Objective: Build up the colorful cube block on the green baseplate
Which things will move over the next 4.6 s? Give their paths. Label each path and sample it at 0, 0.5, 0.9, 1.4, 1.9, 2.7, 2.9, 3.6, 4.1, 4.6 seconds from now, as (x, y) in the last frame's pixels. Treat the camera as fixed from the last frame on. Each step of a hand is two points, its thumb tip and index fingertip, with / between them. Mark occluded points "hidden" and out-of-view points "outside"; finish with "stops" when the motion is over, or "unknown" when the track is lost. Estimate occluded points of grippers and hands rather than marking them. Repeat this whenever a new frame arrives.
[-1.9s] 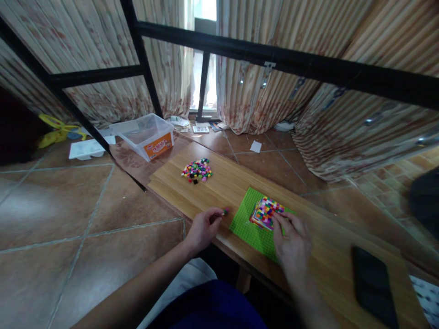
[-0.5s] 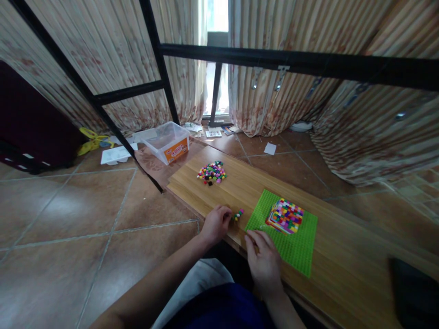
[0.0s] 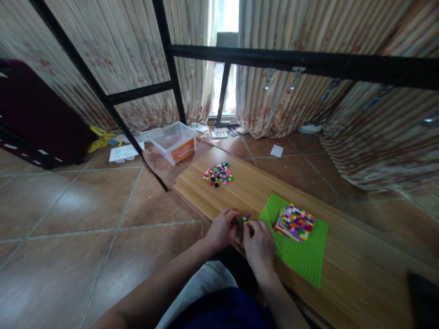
small yellow brick: (247, 229) (257, 240) (272, 247) (295, 257) (293, 257) (304, 236) (299, 221) hidden hidden hidden
left hand: (233, 227)/(242, 218) (257, 237)/(254, 248) (260, 245)/(257, 258) (256, 230)/(251, 239) (299, 259)/(294, 266) (293, 251)/(287, 259) (279, 253)/(274, 255) (269, 242)/(265, 246) (263, 244)/(260, 246) (264, 243)/(261, 247)
right hand: (247, 223)/(245, 225) (258, 247)/(254, 243) (263, 254)/(256, 257) (294, 259)/(289, 259) (294, 262)/(289, 256) (307, 243)/(301, 237) (304, 225)/(299, 222) (303, 226)/(301, 222) (300, 230)/(298, 223) (302, 229)/(298, 223)

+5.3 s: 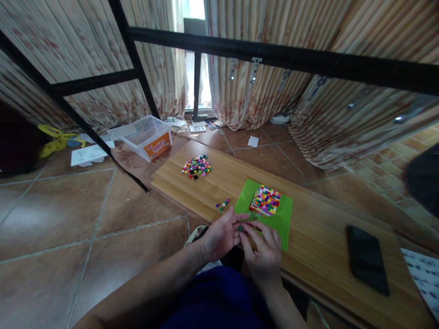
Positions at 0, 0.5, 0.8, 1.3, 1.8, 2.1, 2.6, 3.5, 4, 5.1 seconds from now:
small dark gray brick: (240, 228) (246, 227) (248, 231) (248, 229) (268, 198) (268, 197) hidden hidden hidden hidden
small purple brick: (222, 208) (222, 208) (222, 208) (222, 208) hidden hidden hidden hidden hidden (277, 203)
left hand: (233, 206)/(250, 218) (248, 224)/(247, 231) (252, 230)/(248, 236) (251, 229)/(248, 235) (222, 208)/(226, 207) (219, 207)/(223, 206) (218, 207)/(223, 206) (218, 212)/(223, 204) (216, 209)/(223, 204) (216, 208)/(222, 204)
right hand: (245, 232)/(242, 225) (250, 234)/(247, 229) (248, 235)/(246, 231) (250, 234)/(247, 232) (271, 201)/(270, 199) (269, 199)/(269, 199) (268, 203)/(266, 201) (242, 214)/(237, 209) (222, 209)/(219, 210) (278, 206)/(279, 203)

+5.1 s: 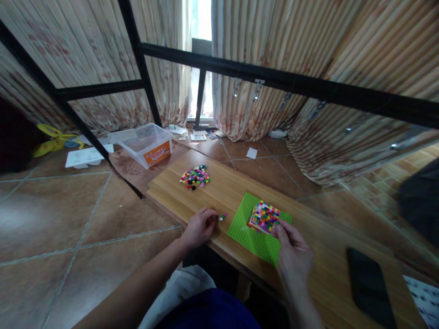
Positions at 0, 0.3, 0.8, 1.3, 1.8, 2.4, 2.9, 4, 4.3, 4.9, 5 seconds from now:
small white brick: (221, 218) (221, 218) (221, 218) (221, 218) (221, 218) (221, 218) (221, 218) (238, 222) (262, 215) stops
small purple brick: (276, 222) (275, 218) (264, 215) hidden hidden hidden hidden hidden hidden hidden hidden
right hand: (278, 226)/(278, 222) (277, 224)/(276, 218) (267, 216)/(263, 213) (263, 216)/(261, 213) (266, 219)/(264, 212) (265, 222)/(262, 216) (260, 225)/(257, 215) (241, 226)/(236, 223) (265, 217)/(261, 212) (261, 214)/(259, 213) (261, 214)/(259, 213)

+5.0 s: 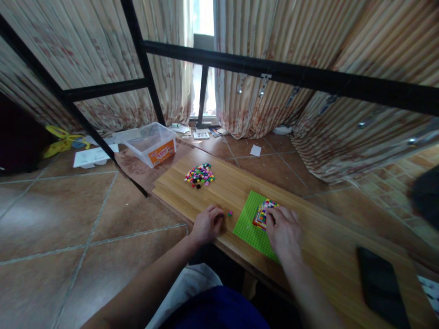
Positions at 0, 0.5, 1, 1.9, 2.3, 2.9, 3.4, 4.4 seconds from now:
small pink brick: (231, 212) (231, 212) (231, 212) hidden hidden (237, 218) (256, 218) (262, 209)
right hand: (268, 212)/(265, 211) (267, 216)/(265, 211) (267, 218)/(264, 211) (231, 221)/(226, 212) (229, 220)/(223, 217) (240, 220)/(235, 218) (256, 221)/(257, 217) (265, 212)/(260, 210)

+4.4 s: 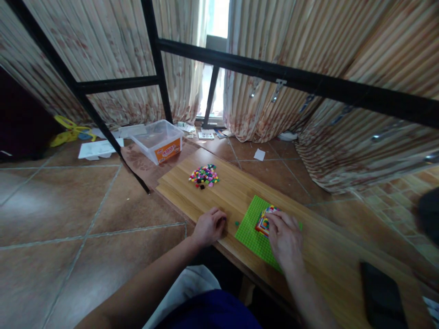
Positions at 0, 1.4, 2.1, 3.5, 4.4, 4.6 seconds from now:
left hand: (223, 221)/(227, 221) (223, 221)/(227, 221) (228, 220)/(231, 221) (233, 225)/(237, 224) (271, 249)/(281, 236) (274, 248)/(285, 234)
right hand: (270, 218)/(264, 215) (272, 222)/(266, 217) (274, 243)/(269, 232) (288, 231)/(284, 231) stops

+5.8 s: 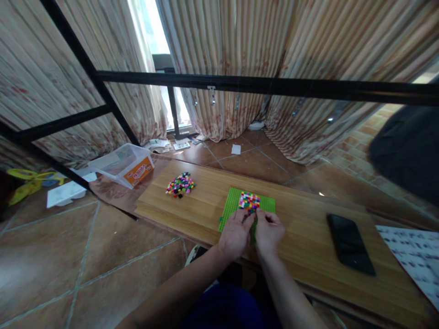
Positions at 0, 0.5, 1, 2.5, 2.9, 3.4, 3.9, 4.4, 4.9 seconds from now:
left hand: (250, 230)/(259, 216) (217, 222)/(222, 214) (218, 221)/(222, 221) (248, 211)/(253, 209) (252, 209)/(256, 210) (251, 209)/(255, 209) (252, 210)/(255, 208) (256, 215)/(255, 215) (252, 212)/(254, 207)
right hand: (260, 207)/(258, 214) (274, 216)/(269, 222) (280, 225)/(276, 227) (265, 217)/(261, 214) (272, 220)/(266, 219) (270, 219)/(265, 217) (269, 217)/(264, 214) (263, 219)/(257, 212) (260, 216)/(257, 208)

